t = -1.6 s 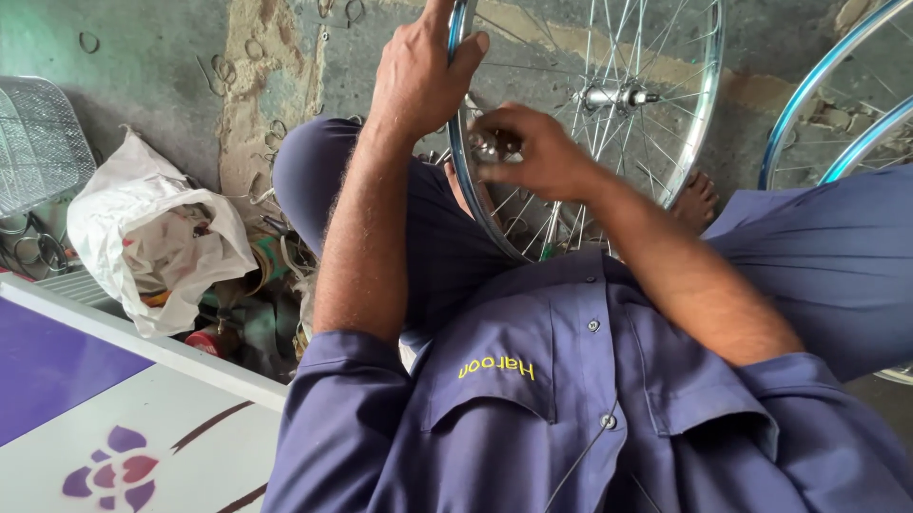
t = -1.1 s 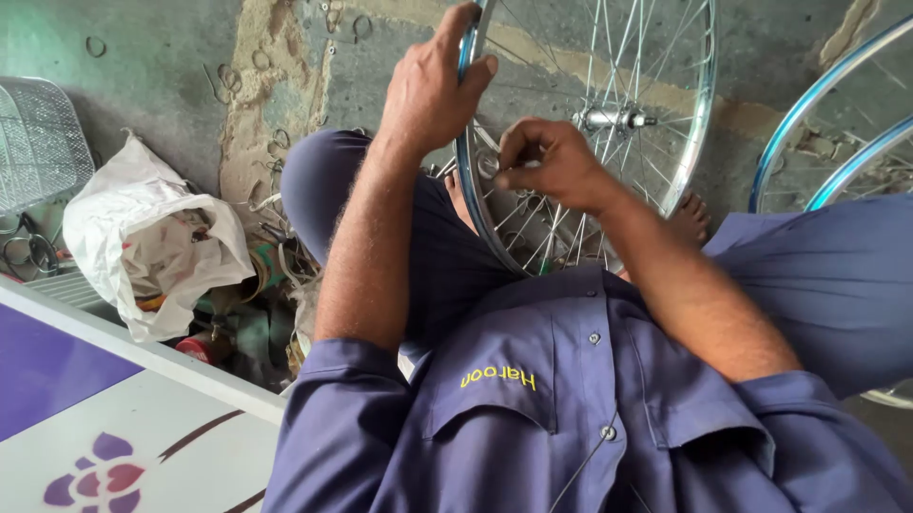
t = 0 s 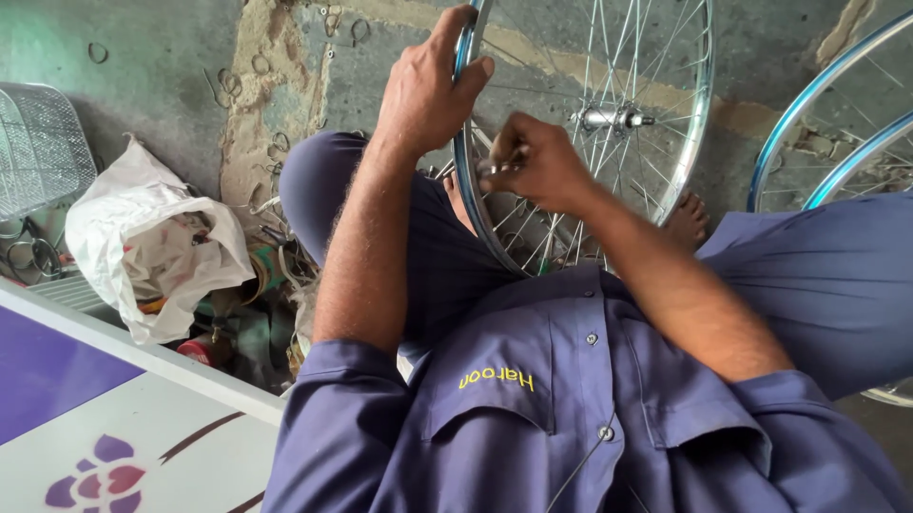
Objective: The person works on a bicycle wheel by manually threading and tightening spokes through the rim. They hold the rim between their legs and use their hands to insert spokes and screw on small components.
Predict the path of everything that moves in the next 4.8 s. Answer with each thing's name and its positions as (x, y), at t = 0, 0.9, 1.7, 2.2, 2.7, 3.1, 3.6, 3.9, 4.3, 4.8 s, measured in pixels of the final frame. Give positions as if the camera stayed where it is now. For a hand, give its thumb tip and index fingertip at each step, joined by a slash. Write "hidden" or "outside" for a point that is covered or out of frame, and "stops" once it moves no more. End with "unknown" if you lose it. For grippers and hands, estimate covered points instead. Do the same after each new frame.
small round metal spoke wrench: (495, 168) (488, 168) (507, 153) (498, 150) (490, 162) stops
right hand: (481, 182)/(487, 160) (479, 194)/(474, 148) (507, 181)/(507, 160) (493, 156)/(491, 143) (494, 170)/(493, 151) (491, 178)/(495, 154) (481, 183)/(491, 153) (486, 183)/(494, 158) (485, 186)/(491, 147) (488, 185)/(492, 162)

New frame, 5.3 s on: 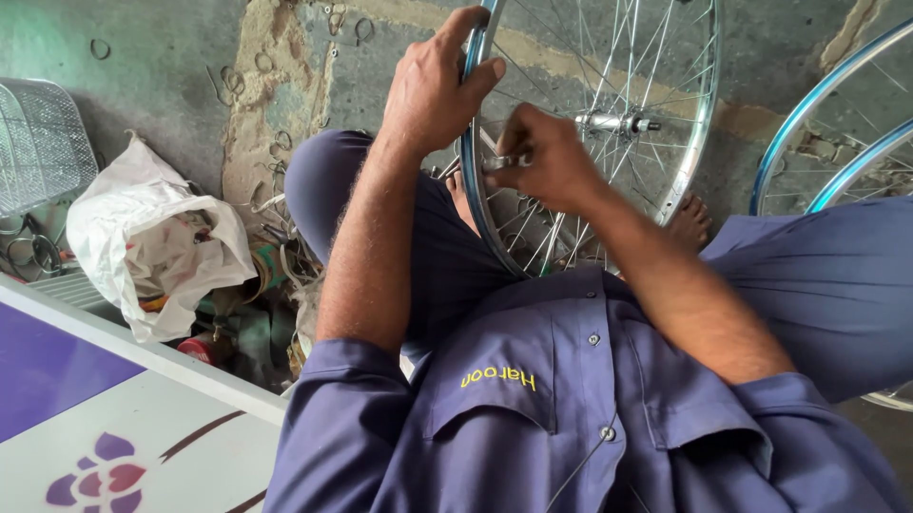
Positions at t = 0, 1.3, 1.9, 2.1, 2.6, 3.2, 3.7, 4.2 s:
small round metal spoke wrench: (498, 164) (512, 147) (488, 143) (488, 149) (498, 154) (496, 149) (491, 162) (494, 158)
left hand: (498, 64)/(480, 11) (488, 35)/outside (484, 64)/(467, 30) (484, 60)/(469, 37) (494, 62)/(476, 31) (490, 61)/(475, 32) (488, 70)/(472, 39) (489, 70)/(473, 38)
right hand: (487, 180)/(497, 155) (512, 149)/(509, 134) (488, 136)/(481, 133) (488, 160)/(493, 137) (504, 165)/(505, 138) (484, 170)/(490, 136) (492, 173)/(491, 147) (488, 173)/(496, 150)

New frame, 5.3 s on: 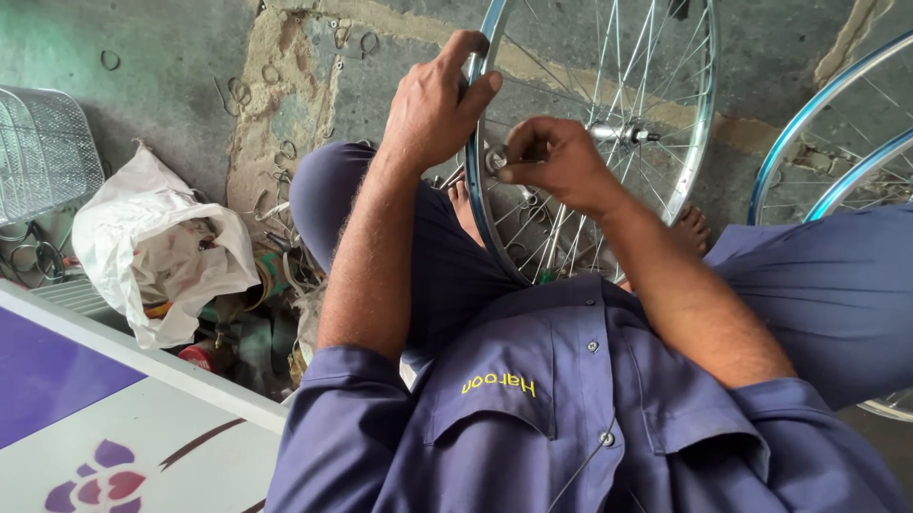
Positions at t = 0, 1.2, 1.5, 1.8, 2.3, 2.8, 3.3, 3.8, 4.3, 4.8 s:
bicycle wheel with blue and silver rim: (612, 134) (587, 131) (610, 124) stops
small round metal spoke wrench: (495, 161) (510, 217) (502, 167) (489, 168) stops
left hand: (494, 74)/(478, 43) (480, 49)/(454, 10) (490, 76)/(470, 26) (488, 81)/(469, 29) (484, 69)/(470, 32) (488, 67)/(474, 25) stops
right hand: (494, 175)/(501, 152) (495, 234)/(487, 213) (503, 187)/(501, 166) (494, 182)/(490, 168) (487, 193)/(493, 170) (489, 196)/(485, 166) (491, 191)/(497, 167) (485, 197)/(487, 166) (491, 188)/(499, 168) (483, 194)/(490, 161)

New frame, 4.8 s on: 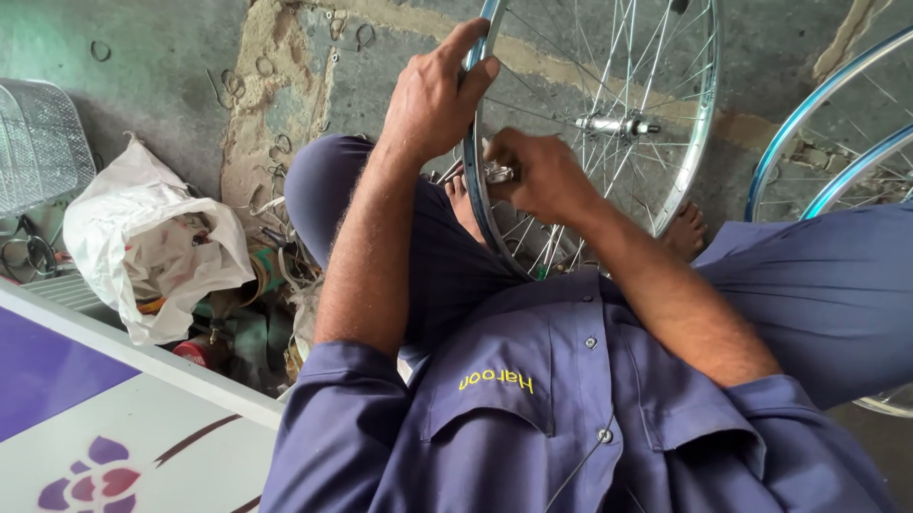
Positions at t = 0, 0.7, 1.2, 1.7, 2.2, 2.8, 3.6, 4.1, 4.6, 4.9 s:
right hand: (485, 194)/(493, 161) (490, 196)/(486, 180) (507, 185)/(501, 167) (485, 195)/(488, 170) (489, 200)/(486, 171) (490, 197)/(499, 174) (492, 202)/(498, 165) (492, 211)/(485, 166) (501, 193)/(494, 171) (486, 201)/(486, 173)

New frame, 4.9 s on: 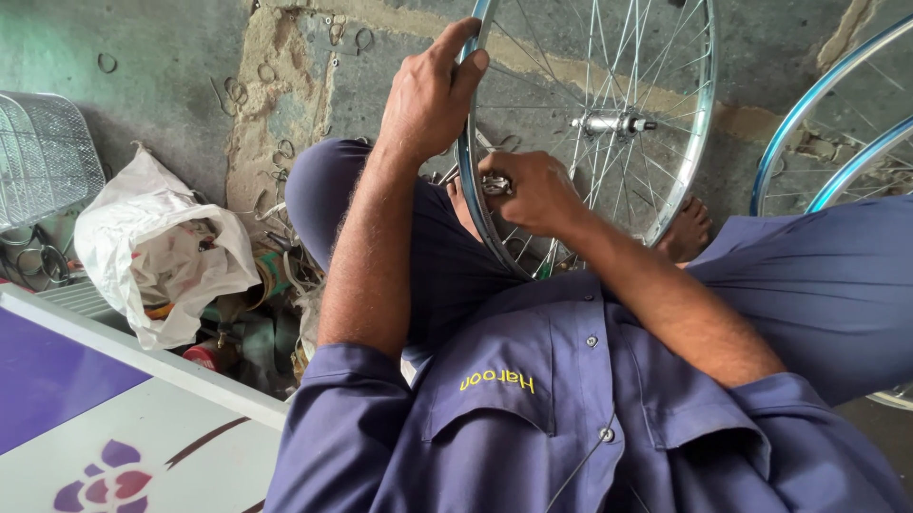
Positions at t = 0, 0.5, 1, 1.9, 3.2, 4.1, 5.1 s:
small round metal spoke wrench: (494, 184) (491, 179) (496, 182) (490, 177) (485, 168) (493, 165) (495, 165)
right hand: (482, 200)/(480, 172) (494, 194)/(483, 169) (483, 196)/(488, 171) (486, 172)/(482, 167) (486, 183)/(495, 159) (478, 186)/(483, 154) (487, 176)/(500, 155)

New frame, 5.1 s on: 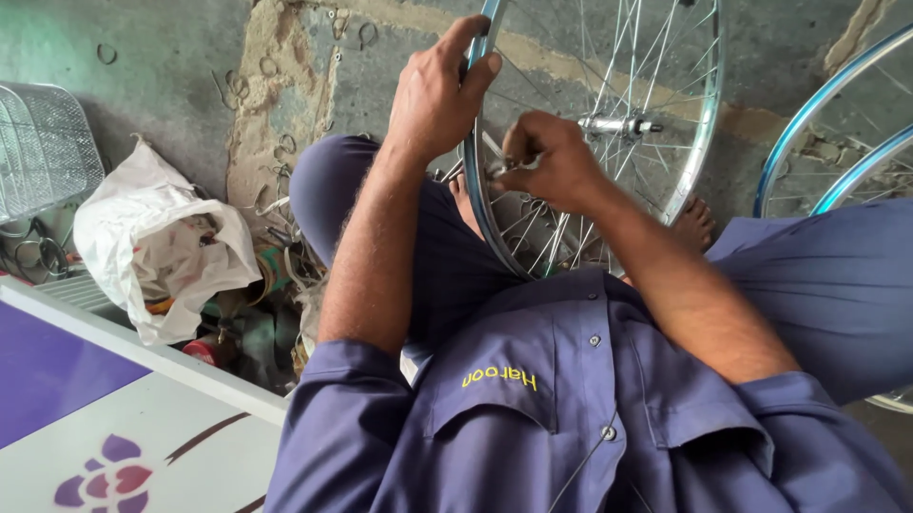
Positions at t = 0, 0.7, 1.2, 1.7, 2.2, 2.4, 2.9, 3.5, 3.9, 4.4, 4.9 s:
left hand: (494, 61)/(480, 21) (491, 63)/(476, 26) (490, 65)/(478, 27) (489, 58)/(472, 20) (482, 75)/(464, 33) (482, 76)/(461, 32) (484, 78)/(466, 35) (493, 78)/(478, 31) stops
right hand: (492, 178)/(505, 157) (492, 183)/(504, 166) (491, 189)/(485, 154) (485, 192)/(486, 171) (511, 199)/(505, 176) (489, 182)/(483, 162) (491, 198)/(488, 167) (486, 197)/(490, 160) (487, 197)/(487, 163) (491, 189)/(497, 168) (490, 194)/(497, 164)

